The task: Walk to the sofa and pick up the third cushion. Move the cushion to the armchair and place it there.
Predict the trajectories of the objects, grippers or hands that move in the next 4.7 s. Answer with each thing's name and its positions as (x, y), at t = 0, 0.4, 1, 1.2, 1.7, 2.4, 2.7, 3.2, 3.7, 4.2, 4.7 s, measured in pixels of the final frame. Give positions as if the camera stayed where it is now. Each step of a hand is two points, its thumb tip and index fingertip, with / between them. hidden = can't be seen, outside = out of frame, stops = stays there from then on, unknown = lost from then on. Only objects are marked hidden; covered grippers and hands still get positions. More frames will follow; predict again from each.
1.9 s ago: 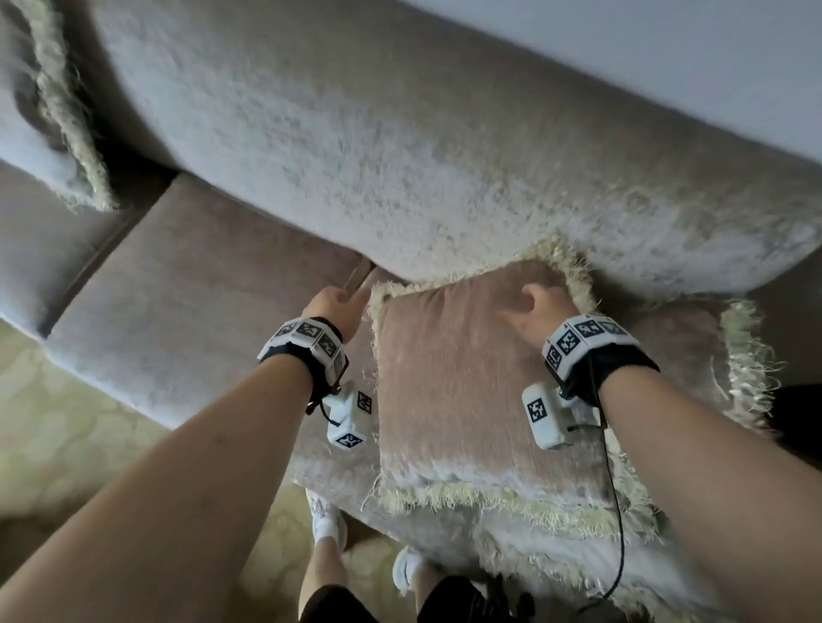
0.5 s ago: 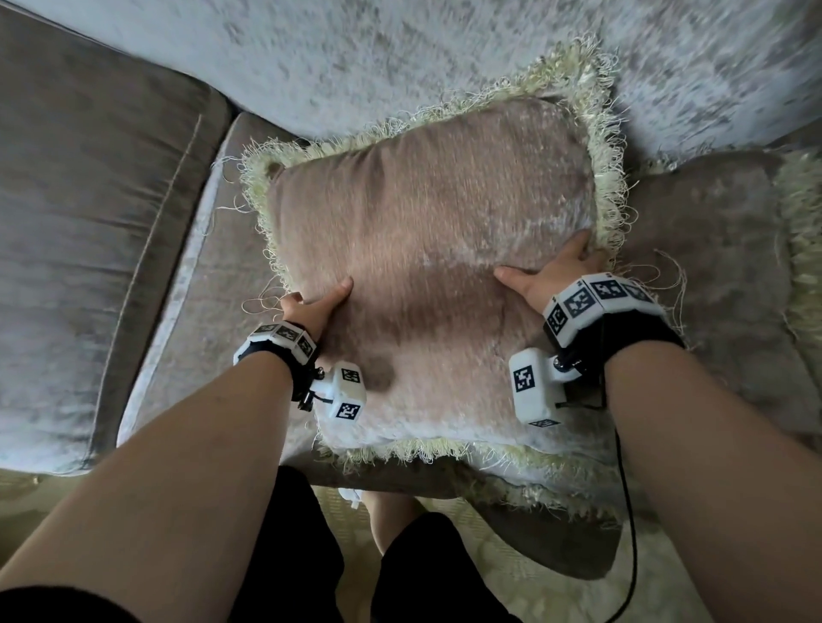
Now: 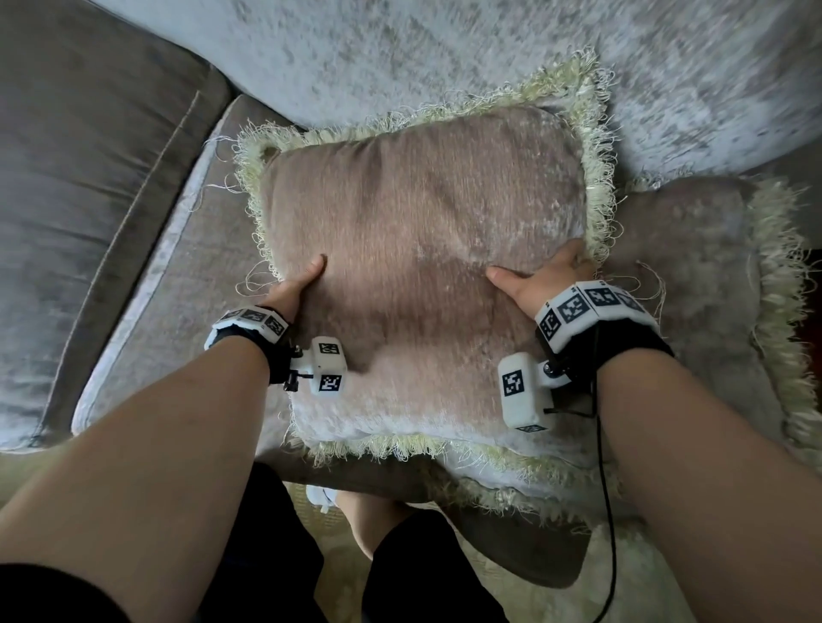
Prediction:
pinkish-brown fringed cushion: (430, 276) (425, 290) (378, 206) hidden hidden hidden hidden hidden hidden hidden hidden
left hand: (333, 257)/(320, 293) (316, 269)/(325, 305) unknown
right hand: (489, 268)/(584, 236) (520, 281)/(591, 271) (625, 179)/(674, 207) unknown

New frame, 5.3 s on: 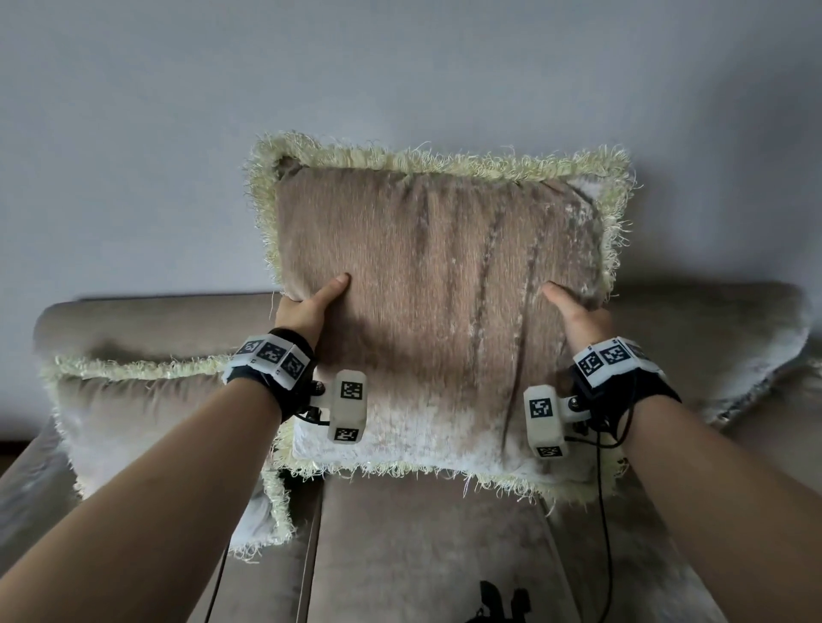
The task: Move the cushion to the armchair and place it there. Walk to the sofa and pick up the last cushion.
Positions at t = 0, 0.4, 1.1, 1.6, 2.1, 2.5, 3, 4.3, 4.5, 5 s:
pinkish-brown fringed cushion: (441, 319) (434, 343) (428, 393) (421, 419) (422, 429) (431, 423) (426, 425) (414, 416) (409, 421) (409, 421)
left hand: (350, 271)/(322, 288) (353, 299)/(329, 312) (351, 366)/(331, 385) (347, 393)/(330, 409) (351, 401)/(337, 415) (352, 398)/(335, 416) (351, 389)/(321, 396) (357, 382)/(343, 392) (378, 375)/(348, 378) (535, 352)/(491, 333)
right hand: (544, 281)/(560, 305) (539, 300)/(557, 317) (499, 365)/(515, 379) (480, 385)/(507, 393) (473, 393)/(502, 404) (493, 388)/(517, 404) (486, 390)/(515, 402) (487, 375)/(507, 384) (492, 373)/(504, 378) (629, 369)/(633, 361)

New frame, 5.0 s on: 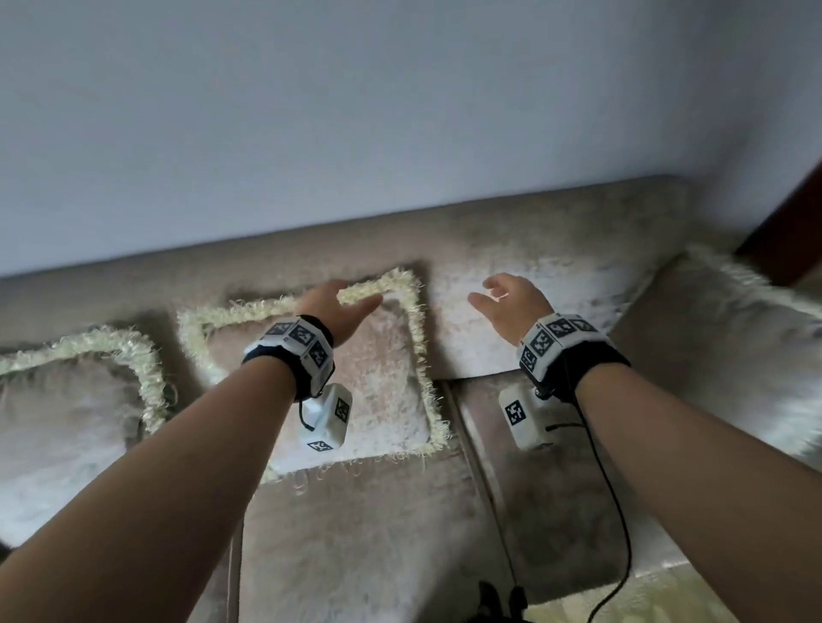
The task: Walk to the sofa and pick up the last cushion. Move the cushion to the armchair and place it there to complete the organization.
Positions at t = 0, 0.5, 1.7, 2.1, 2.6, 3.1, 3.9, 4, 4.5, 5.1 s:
pinkish-brown fringed cushion: (726, 353) (726, 353) (726, 353) (726, 353) (726, 353) (713, 362) (719, 357) (721, 357) (739, 343) (702, 307)
left hand: (381, 292)/(347, 281) (527, 308)/(479, 284) (805, 296)/(737, 290) (711, 305)/(664, 311) (639, 379)/(622, 403) (649, 392)/(622, 414) (668, 362)/(638, 394) (673, 360)/(640, 391) (696, 335)/(635, 361) (626, 302)/(569, 313)
right hand: (469, 294)/(481, 287) (675, 345)/(686, 330) outside outside (737, 336)/(754, 299) (736, 337)/(773, 303) (757, 330)/(767, 320) (755, 333)/(772, 320) (779, 316)/(786, 312) (769, 264)/(741, 280)

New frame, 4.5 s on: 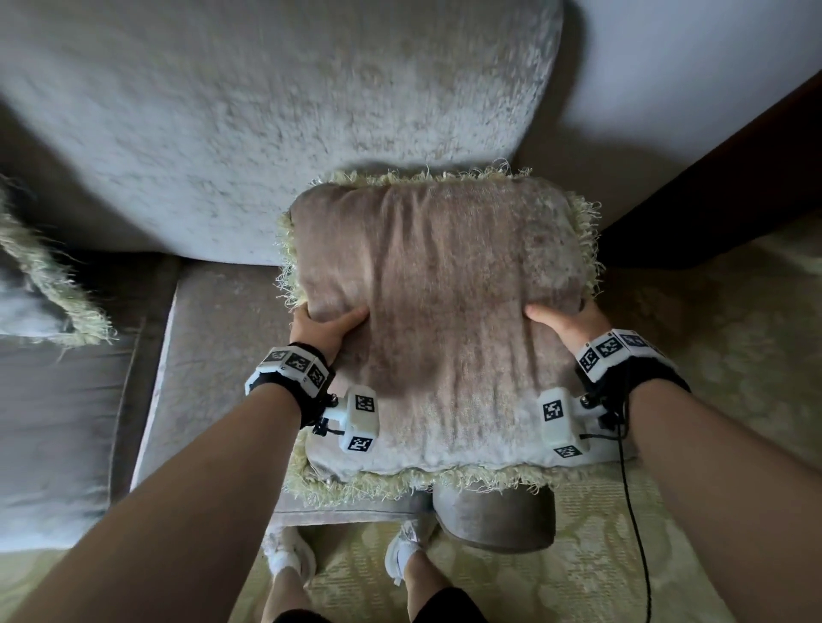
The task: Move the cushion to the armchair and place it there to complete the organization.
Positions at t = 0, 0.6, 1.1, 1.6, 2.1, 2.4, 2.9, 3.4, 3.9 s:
pinkish-brown fringed cushion: (439, 328) (167, 262) outside (49, 52) (189, 141) (208, 184) (248, 210) (266, 210) (262, 210)
left hand: (376, 298)/(328, 306) (34, 204)/(10, 195) outside outside (56, 126)/(40, 138) (104, 183)/(114, 191) (152, 202)/(164, 224) (170, 198)/(164, 228) (163, 205)/(135, 225)
right hand: (516, 304)/(563, 297) (302, 202)/(402, 226) (123, 25)/(271, 95) (353, 28)/(374, 43) (358, 101)/(440, 154) (328, 169)/(402, 220) (345, 187)/(379, 237) (356, 196)/(392, 244) (360, 211)/(399, 231)

